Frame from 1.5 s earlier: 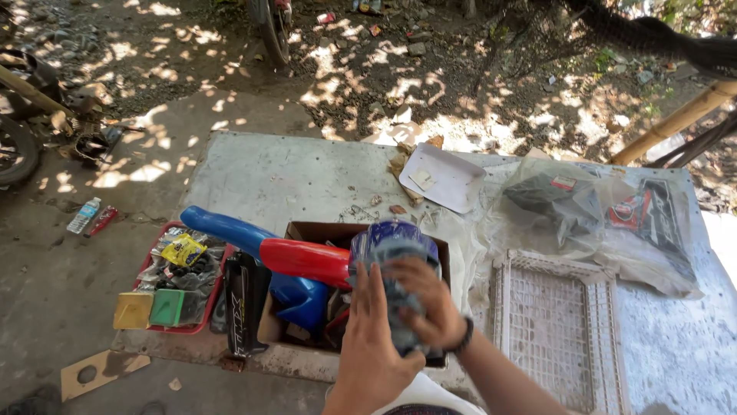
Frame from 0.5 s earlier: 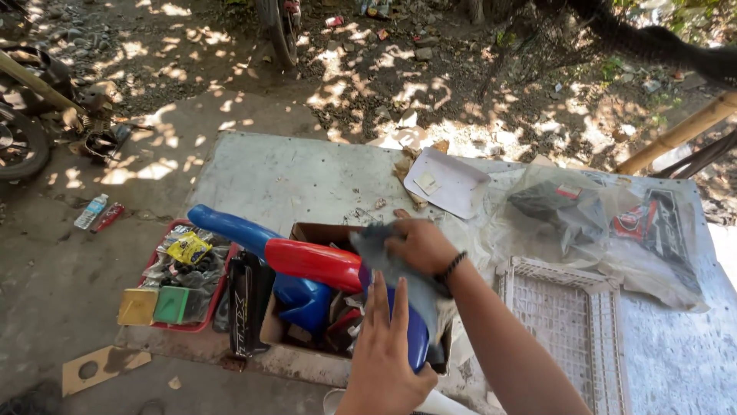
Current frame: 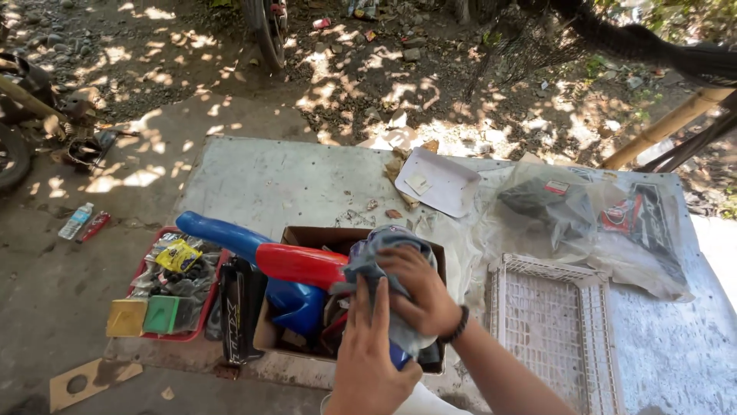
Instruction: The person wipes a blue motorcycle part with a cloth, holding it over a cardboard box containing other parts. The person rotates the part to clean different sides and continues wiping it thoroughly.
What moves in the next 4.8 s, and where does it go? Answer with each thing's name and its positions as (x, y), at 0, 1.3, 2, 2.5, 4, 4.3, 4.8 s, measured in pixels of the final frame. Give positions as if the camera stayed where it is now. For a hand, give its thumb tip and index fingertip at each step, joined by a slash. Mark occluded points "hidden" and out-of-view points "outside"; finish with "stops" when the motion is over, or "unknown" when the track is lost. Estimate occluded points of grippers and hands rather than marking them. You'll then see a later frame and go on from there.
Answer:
grey-blue cloth: (389, 274) (407, 256) (401, 271) (392, 281) (396, 273) (393, 274) (386, 272)
right hand: (389, 298)/(373, 276) (419, 258)/(416, 233) (430, 253)/(397, 248) (385, 295)/(375, 290) (384, 274)/(387, 273) (377, 269)/(380, 264) (380, 265)/(393, 267)

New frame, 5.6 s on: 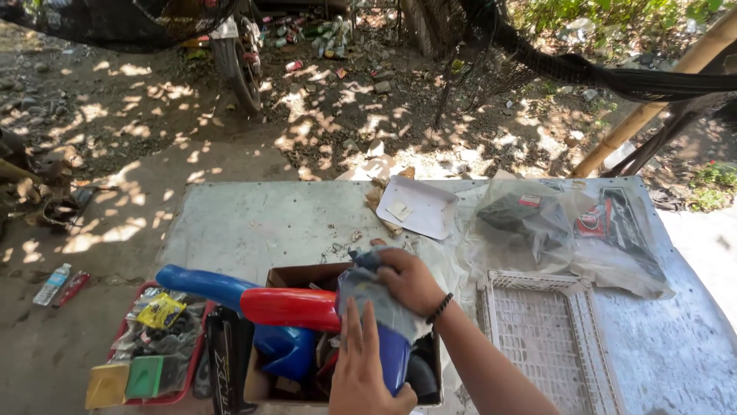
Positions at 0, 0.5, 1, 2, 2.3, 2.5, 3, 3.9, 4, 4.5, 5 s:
left hand: (405, 387)/(368, 304) (396, 387)/(359, 301) (399, 380)/(364, 298) (400, 384)/(362, 302) (397, 386)/(357, 305) (391, 382)/(359, 297) (401, 384)/(363, 301) stops
right hand: (383, 274)/(371, 262) (371, 331)/(353, 320) (380, 280)/(368, 264) (380, 310)/(357, 300) (369, 328)/(348, 311) (375, 289)/(362, 271) (373, 323)/(355, 305) (382, 301)/(363, 281) (366, 327)/(354, 310) (371, 327)/(355, 314) (384, 295)/(365, 279)

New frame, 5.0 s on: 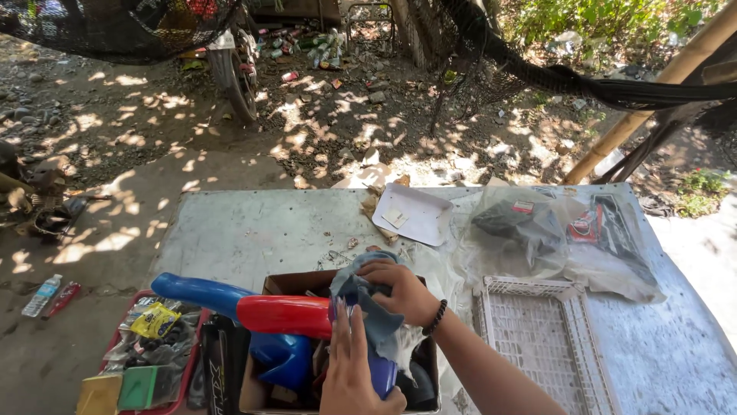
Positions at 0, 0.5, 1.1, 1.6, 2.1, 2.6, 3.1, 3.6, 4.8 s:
grey-blue cloth: (373, 295) (367, 309) (371, 306) (369, 299) (367, 310) (371, 296) (371, 308) (375, 297) (402, 299)
left hand: (396, 392)/(358, 308) (402, 393)/(358, 311) (397, 394)/(364, 309) (393, 390)/(360, 306) (405, 387)/(359, 309) (401, 392)/(372, 304) (413, 389)/(375, 309) (407, 394)/(376, 312) (415, 398)/(381, 317)
right hand: (379, 300)/(361, 285) (360, 334)/(343, 319) (361, 320)/(352, 311) (376, 308)/(358, 298) (360, 332)/(346, 323) (381, 302)/(363, 290) (387, 326)/(365, 317) (382, 300)/(367, 289) (400, 281)/(398, 265)

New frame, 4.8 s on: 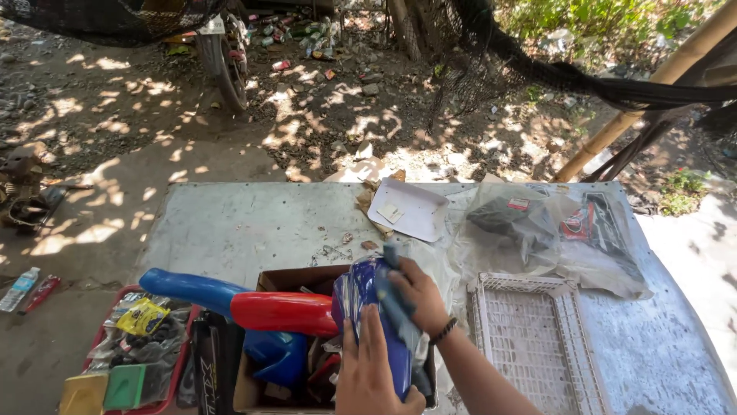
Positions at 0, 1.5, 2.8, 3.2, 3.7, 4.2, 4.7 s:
dark blue motorcycle fender: (373, 323) (365, 324) stops
grey-blue cloth: (396, 294) (381, 296) (392, 301) (378, 287) (378, 293) (365, 291) (367, 291)
left hand: (409, 392)/(376, 312) (388, 366)/(374, 344) (374, 351)/(360, 315) (378, 348)/(348, 306) (377, 356)/(342, 291) (378, 361)/(340, 295) (385, 356)/(371, 305)
right hand: (394, 276)/(392, 260) (388, 335)/(368, 301) (378, 307)/(374, 279) (375, 329)/(357, 299) (364, 300)/(351, 284) (363, 312)/(353, 310) (368, 338)/(343, 312)

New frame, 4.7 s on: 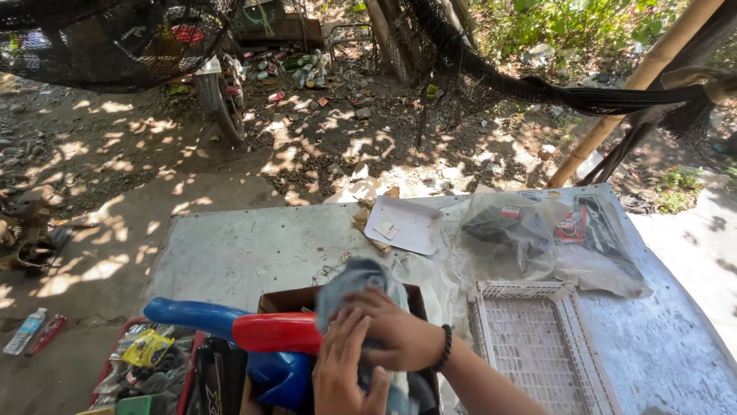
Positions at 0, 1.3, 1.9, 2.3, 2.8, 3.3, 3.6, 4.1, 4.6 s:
grey-blue cloth: (364, 308) (369, 299) (367, 305) (365, 313) (373, 329) (373, 311) (374, 308) (371, 323) (372, 303)
left hand: (384, 371)/(367, 321) (372, 366)/(358, 307) (369, 367)/(349, 310) (372, 356)/(354, 312) (381, 360)/(347, 315) (370, 349)/(337, 308) (366, 346)/(335, 306) (363, 348)/(334, 307) (369, 348)/(341, 307)
right hand: (366, 355)/(340, 330) (370, 321)/(350, 304) (366, 339)/(342, 320) (358, 351)/(344, 348) (353, 361)/(350, 358) (347, 334)/(342, 332) (353, 319)/(337, 316) (354, 368)/(339, 366) (360, 307)/(345, 302)

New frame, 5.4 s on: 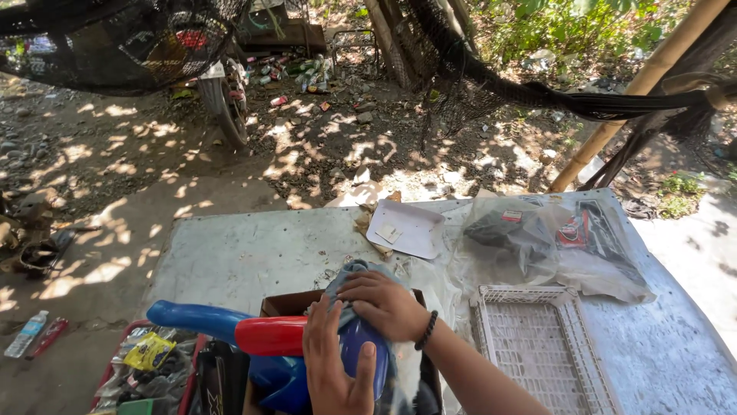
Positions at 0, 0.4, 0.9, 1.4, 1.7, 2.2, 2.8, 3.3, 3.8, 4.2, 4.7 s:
grey-blue cloth: (373, 300) (373, 297) (371, 317) (369, 301) (370, 299) (373, 320) (368, 306) (371, 312) (367, 314) (369, 320) (353, 287)
left hand: (370, 345)/(341, 307) (367, 344)/(339, 307) (367, 348)/(336, 306) (367, 347)/(336, 308) (368, 347)/(339, 309) (373, 359)/(345, 316) (373, 358)/(347, 319) (368, 361)/(340, 322) (374, 359)/(343, 319) (363, 359)/(330, 319) (367, 365)/(336, 324)
right hand: (358, 307)/(342, 299) (359, 302)/(343, 295) (351, 360)/(329, 349) (361, 307)/(345, 298) (365, 306)/(351, 300) (351, 378)/(345, 372) (335, 334)/(330, 325) (361, 342)/(364, 350) (367, 345)/(367, 343) (356, 372)/(341, 362) (367, 293)/(355, 289)

